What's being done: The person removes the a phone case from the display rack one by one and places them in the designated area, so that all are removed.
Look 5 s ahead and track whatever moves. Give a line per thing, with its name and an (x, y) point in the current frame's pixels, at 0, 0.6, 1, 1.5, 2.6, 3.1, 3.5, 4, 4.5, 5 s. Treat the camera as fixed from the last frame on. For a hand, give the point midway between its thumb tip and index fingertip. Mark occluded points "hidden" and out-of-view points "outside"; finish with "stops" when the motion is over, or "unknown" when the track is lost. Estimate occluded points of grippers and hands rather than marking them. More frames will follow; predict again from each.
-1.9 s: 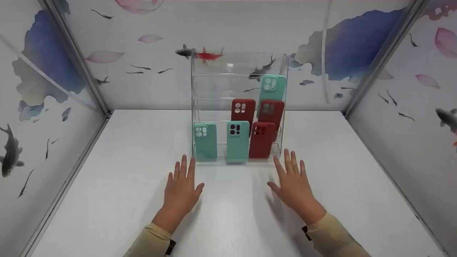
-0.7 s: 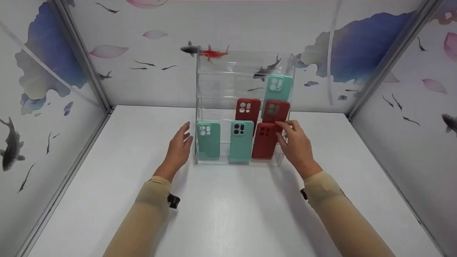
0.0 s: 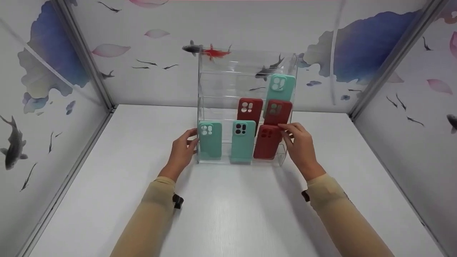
red phone case: (268, 142) (271, 136) (260, 139) (224, 181) (212, 198) stops
right hand: (282, 129) (286, 124) (276, 126) (240, 158) (225, 175) (226, 177) (226, 178) (236, 158) (255, 128) (256, 127)

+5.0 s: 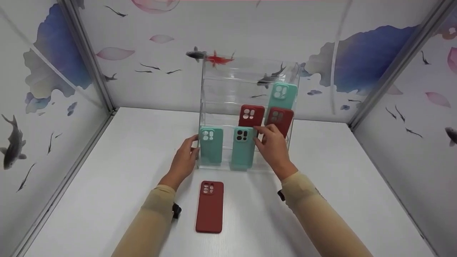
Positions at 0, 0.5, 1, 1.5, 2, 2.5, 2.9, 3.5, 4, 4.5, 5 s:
turquoise phone case: (243, 148) (244, 148) (244, 148) (246, 148) (244, 152) (243, 180) (237, 198) (237, 205) stops
right hand: (257, 134) (258, 134) (260, 135) (259, 136) (259, 139) (257, 159) (249, 175) (247, 183) (247, 185) (247, 184) (238, 156)

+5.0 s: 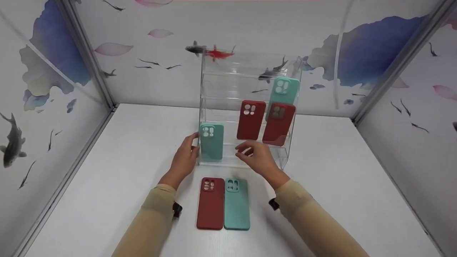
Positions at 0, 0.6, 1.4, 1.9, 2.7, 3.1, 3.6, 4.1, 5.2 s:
turquoise phone case: (211, 142) (211, 142) (213, 141) (223, 137) (250, 159) (259, 167) (264, 189) (263, 201) (262, 205)
right hand: (239, 152) (230, 130) (227, 127) (237, 124) (264, 141) (276, 148) (278, 166) (274, 178) (274, 183)

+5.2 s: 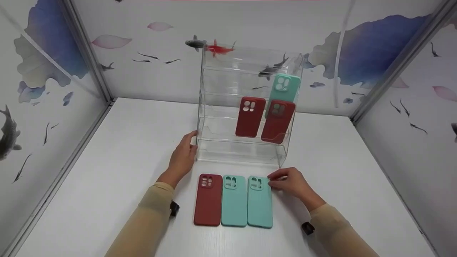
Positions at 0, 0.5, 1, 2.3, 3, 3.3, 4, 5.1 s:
red phone case: (278, 121) (278, 121) (278, 121) (280, 119) (287, 141) (285, 170) (285, 195) (284, 203)
right hand: (271, 181) (270, 180) (279, 150) (298, 106) (304, 123) (299, 148) (293, 171) (289, 177)

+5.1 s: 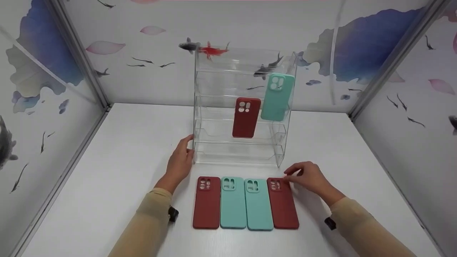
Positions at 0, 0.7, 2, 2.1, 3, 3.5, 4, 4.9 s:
red phone case: (246, 118) (246, 118) (247, 118) (249, 118) (257, 129) (274, 147) (296, 165) (307, 196)
right hand: (287, 177) (274, 140) (264, 107) (265, 107) (276, 115) (291, 130) (309, 146) (312, 174)

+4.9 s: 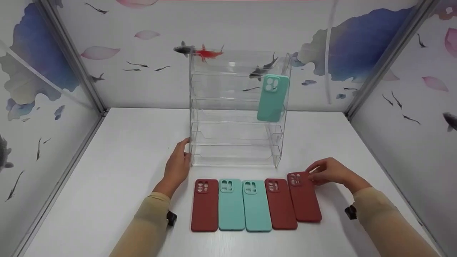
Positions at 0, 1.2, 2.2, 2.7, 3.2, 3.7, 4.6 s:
turquoise phone case: (273, 99) (273, 99) (273, 99) (272, 98) (272, 98) (274, 90) (317, 146)
right hand: (309, 174) (307, 165) (295, 82) (288, 82) (290, 84) (300, 80) (335, 127)

